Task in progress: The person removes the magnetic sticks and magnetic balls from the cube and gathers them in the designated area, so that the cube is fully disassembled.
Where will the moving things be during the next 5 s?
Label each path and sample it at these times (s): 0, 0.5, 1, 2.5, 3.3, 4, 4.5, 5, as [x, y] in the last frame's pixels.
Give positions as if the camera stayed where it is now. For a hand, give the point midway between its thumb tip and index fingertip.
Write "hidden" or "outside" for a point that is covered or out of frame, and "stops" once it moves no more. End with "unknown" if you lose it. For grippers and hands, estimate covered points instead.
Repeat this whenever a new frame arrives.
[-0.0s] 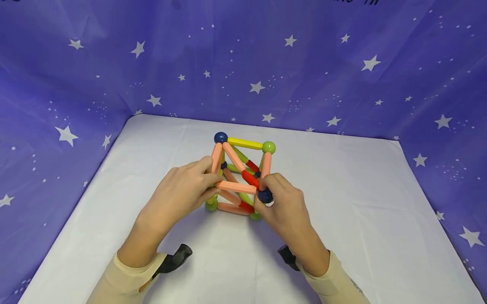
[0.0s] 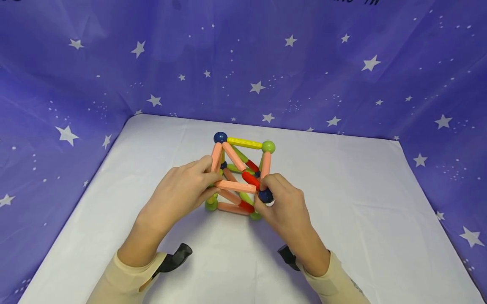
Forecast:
dark blue magnetic ball: [266, 195] [267, 197] [271, 194] [290, 154] [288, 147] [292, 149] stops
short red magnetic stick: [250, 179] [251, 182] [254, 180] [295, 165] hidden hidden [301, 169] [291, 168]
left hand: [219, 188] [218, 188] [219, 189] [218, 194] stops
right hand: [260, 193] [261, 194] [265, 191] [289, 146] [288, 144] [298, 148] [297, 164] [290, 166]

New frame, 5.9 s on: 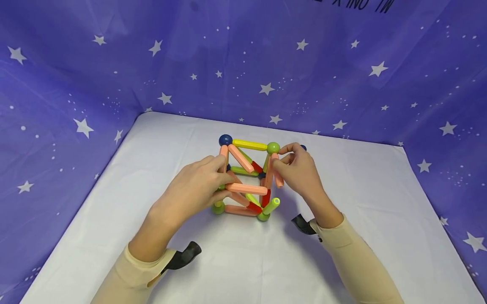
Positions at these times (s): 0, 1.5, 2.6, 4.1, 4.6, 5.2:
long pink magnetic stick: [277, 171] [292, 199] stops
long pink magnetic stick: [247, 189] [247, 189] [237, 232] [298, 200] stops
long lime green magnetic stick: [271, 207] [271, 207] [271, 207] [271, 207] [270, 203] [288, 221]
left hand: [233, 192] [232, 189] [220, 190] stops
right hand: [276, 156] [290, 184] [241, 232] [302, 197] [273, 207] [287, 222]

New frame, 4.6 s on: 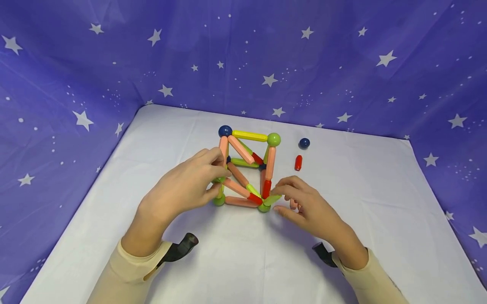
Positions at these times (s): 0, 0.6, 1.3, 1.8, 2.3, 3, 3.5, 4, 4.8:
long lime green magnetic stick: [272, 198] [290, 216] [308, 196] [304, 195] stops
long pink magnetic stick: [240, 149] [240, 149] [240, 149] [240, 149] [239, 149] [281, 174] [315, 195] stops
right hand: [275, 202] [289, 217] [313, 197] [302, 179] [238, 151] [284, 177] [317, 196] [315, 195] [227, 188]

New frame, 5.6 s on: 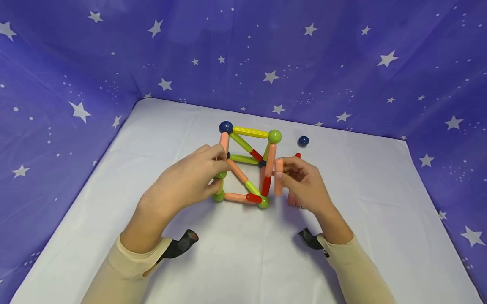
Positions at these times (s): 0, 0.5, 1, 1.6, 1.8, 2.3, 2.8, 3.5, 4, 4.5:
long pink magnetic stick: [279, 177] [322, 194] [317, 196] stops
short red magnetic stick: [253, 198] [253, 198] [253, 198] [252, 201] [252, 210] [282, 187] [309, 164] [302, 162] hidden hidden
right hand: [276, 171] [321, 185] [308, 178] [249, 207] [247, 215] [278, 189] [307, 162] [305, 160] [270, 158] [268, 161]

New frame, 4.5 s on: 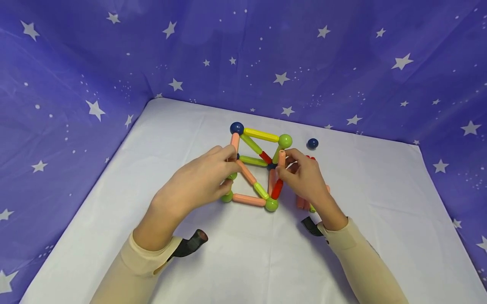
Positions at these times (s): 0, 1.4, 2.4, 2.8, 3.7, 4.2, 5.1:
long pink magnetic stick: [281, 165] [334, 199] stops
short red magnetic stick: [277, 189] [277, 189] [293, 211] [324, 174] [318, 166] stops
right hand: [278, 163] [333, 192] [287, 214] [322, 177] [322, 164] [287, 137] [277, 138]

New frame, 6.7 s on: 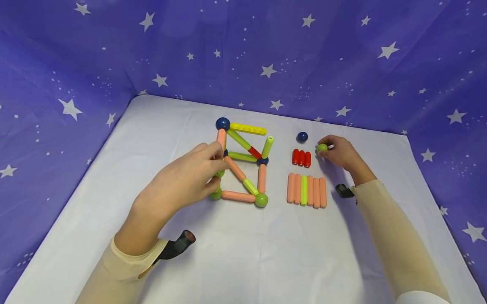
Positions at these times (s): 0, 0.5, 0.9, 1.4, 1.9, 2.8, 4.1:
lime green magnetic ball: [322, 149] [312, 140] stops
long yellow magnetic stick: [248, 128] [248, 128] [248, 128] [248, 128] [248, 128] [272, 166] [328, 197]
right hand: [319, 147] [311, 140] [312, 139] [317, 137] [256, 126] [272, 166] [314, 160]

